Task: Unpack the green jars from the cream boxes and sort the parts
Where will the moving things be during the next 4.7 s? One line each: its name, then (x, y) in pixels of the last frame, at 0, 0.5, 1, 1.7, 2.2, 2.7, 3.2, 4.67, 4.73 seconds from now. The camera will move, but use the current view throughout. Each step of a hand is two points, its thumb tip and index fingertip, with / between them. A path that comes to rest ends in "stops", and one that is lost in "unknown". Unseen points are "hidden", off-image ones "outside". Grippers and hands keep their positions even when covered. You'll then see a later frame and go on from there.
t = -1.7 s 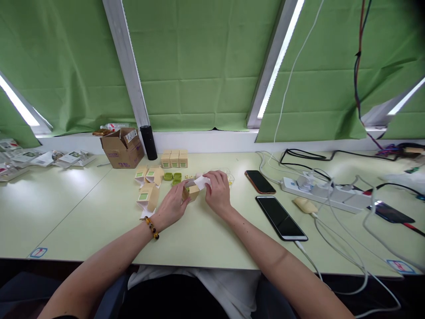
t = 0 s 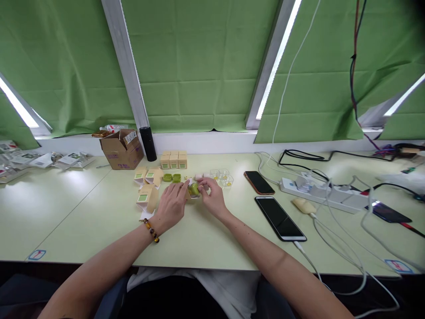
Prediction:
cream cardboard box with green label: (188, 191) (179, 187) (176, 184) (178, 183) (183, 185) (184, 186) (181, 183) (193, 180) (195, 180)
green jar lid with gold loop: (195, 188) (203, 183) (208, 181) (223, 189) (209, 191) (199, 192) (200, 196) stops
clear jar body: hidden (205, 194) (211, 196) (212, 197) (203, 198) (199, 201) (199, 202) stops
left hand: (185, 199)/(191, 180) (177, 192)/(181, 174) (177, 190)/(177, 174) (176, 183)/(178, 176) (177, 185)/(182, 180) (178, 185)/(184, 181) (175, 183)/(181, 178) (180, 187)/(184, 177) (182, 189)/(184, 177)
right hand: (199, 186)/(199, 187) (207, 178)/(207, 180) (212, 175)/(213, 178) (224, 188)/(224, 186) (210, 189)/(211, 189) (204, 187)/(202, 190) (204, 190)/(200, 193) unknown

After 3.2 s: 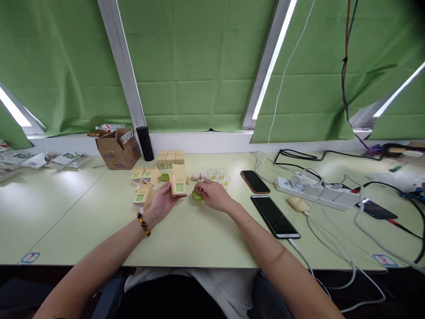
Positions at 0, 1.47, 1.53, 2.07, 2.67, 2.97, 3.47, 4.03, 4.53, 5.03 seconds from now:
cream cardboard box with green label: (178, 183) (190, 180) (192, 179) (190, 180) (190, 179) (190, 179) (188, 180) (192, 185) (193, 184) (186, 187)
left hand: (172, 183)/(178, 178) (177, 187)/(181, 177) (179, 189)/(181, 177) (183, 192)/(181, 178) (184, 198)/(180, 180) (187, 195)/(182, 181) (182, 191)/(181, 183) (183, 193)/(183, 184) (184, 192)/(184, 187) (175, 196)/(173, 196)

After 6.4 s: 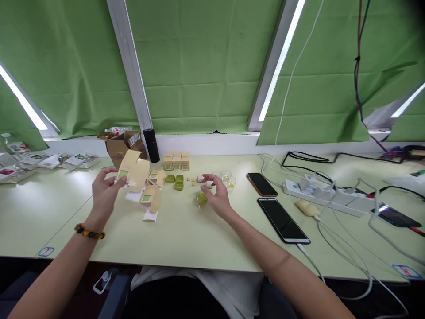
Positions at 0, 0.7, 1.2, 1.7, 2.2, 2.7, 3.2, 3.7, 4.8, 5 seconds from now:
cream cardboard box with green label: (133, 171) (135, 188) (136, 199) stops
green jar lid with gold loop: (201, 198) (201, 198) (201, 198) (201, 198) (201, 198) (201, 198) (201, 198) (203, 196) (198, 184) (198, 184)
clear jar body: (201, 205) (201, 205) (201, 205) (201, 205) (201, 205) (201, 205) (201, 205) (202, 203) (197, 191) (197, 191)
right hand: (203, 185)/(202, 177) (201, 187)/(200, 179) (200, 189)/(198, 180) (200, 191)/(196, 182) (200, 191)/(196, 181) (200, 191)/(196, 182) (205, 186)/(202, 177) (208, 206)/(201, 193) (203, 187)/(199, 182) (203, 188)/(198, 182)

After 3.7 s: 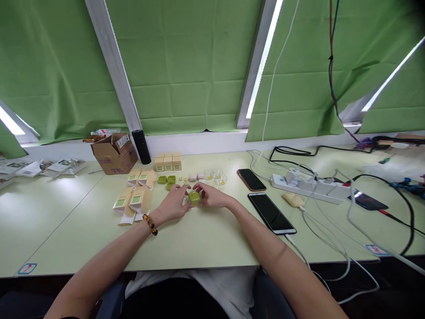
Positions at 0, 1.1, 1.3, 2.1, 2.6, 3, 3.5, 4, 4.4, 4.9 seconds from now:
green jar lid with gold loop: (194, 196) (187, 184) (187, 185) (185, 187) (182, 187) (180, 192) (189, 194) (194, 189) (182, 184) (174, 179)
clear jar body: (193, 203) (187, 192) (187, 192) (190, 191) (186, 194) (175, 193) (185, 201) (187, 200) (188, 203) (190, 192)
small white cylinder insert: hidden hidden hidden hidden hidden hidden hidden (192, 193) (182, 189) (175, 183)
left hand: (191, 205)/(192, 190) (184, 192)/(181, 179) (184, 193)/(183, 179) (186, 194)/(189, 188) (187, 193)/(177, 184) (185, 194)/(176, 189) (190, 203)/(186, 191) (189, 201)/(185, 183) (184, 191)/(179, 180) (178, 185)/(171, 178)
right hand: (201, 205)/(194, 192) (194, 186)/(190, 182) (194, 187)/(189, 182) (185, 200)/(189, 183) (189, 192)/(190, 185) (182, 196)/(187, 192) (191, 191)/(192, 192) (195, 183)/(198, 186) (191, 189)/(190, 189) (194, 189)/(196, 193)

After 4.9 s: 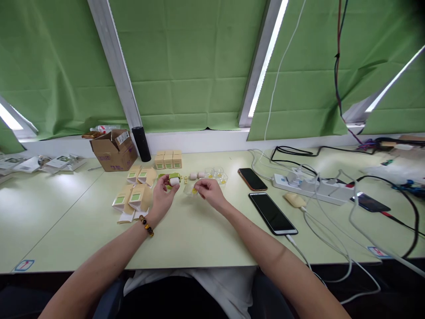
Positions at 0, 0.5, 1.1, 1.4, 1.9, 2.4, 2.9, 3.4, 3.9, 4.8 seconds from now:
green jar lid with gold loop: (175, 177) (174, 178) (174, 178) (175, 178) (176, 179) (182, 187) (186, 184) (184, 189) (189, 188) (183, 186)
clear jar body: (190, 191) (215, 176) (211, 176) (211, 177) (210, 177) (211, 180) stops
small white cylinder insert: (175, 182) (175, 182) (175, 182) (175, 183) (177, 183) (186, 187) (186, 191) (186, 193) (187, 195) (187, 189)
left hand: (178, 184)/(171, 176) (178, 184)/(171, 176) (178, 185)/(171, 177) (179, 185)/(171, 177) (180, 185)/(174, 178) (187, 191)/(180, 186) (189, 195)/(182, 183) (180, 193)/(182, 187) (184, 196)/(182, 182) (186, 191)/(183, 182)
right hand: (195, 188)/(196, 192) (215, 173)/(220, 178) (217, 174)/(215, 177) (216, 176)/(215, 178) (217, 176)/(214, 176) (185, 196)/(182, 185) (190, 193)/(190, 178) (182, 198)/(188, 180) (195, 191)/(194, 175) (189, 196)/(184, 184)

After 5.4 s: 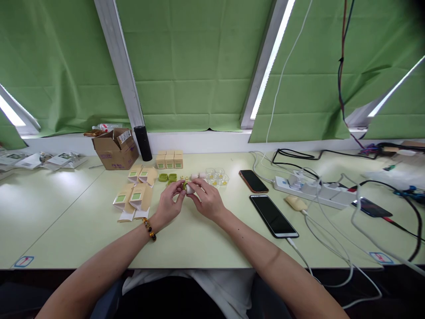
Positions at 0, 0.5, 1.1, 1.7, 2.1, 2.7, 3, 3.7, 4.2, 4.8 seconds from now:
green jar lid with gold loop: (184, 186) (184, 189) (184, 188) (186, 187) (182, 183) (179, 181) (177, 180) (177, 180) (178, 181) (182, 184)
small white cylinder insert: (189, 189) (189, 190) (189, 188) (198, 178) (202, 177) (198, 178) (195, 179) (194, 181) stops
left hand: (184, 191)/(186, 182) (184, 192)/(187, 184) (183, 191)/(186, 185) (186, 192)/(184, 181) (183, 188)/(179, 177) (180, 186)/(176, 175) (178, 185)/(175, 175) (179, 184)/(174, 175) (181, 187)/(175, 176) (182, 187)/(182, 182)
right hand: (189, 193)/(185, 184) (189, 194)/(184, 185) (189, 192)/(187, 184) (200, 178)/(198, 173) (208, 170)/(202, 176) (198, 181)/(198, 177) (197, 183)/(195, 179) (196, 184)/(195, 180) (197, 177)/(197, 180) (190, 194)/(191, 177)

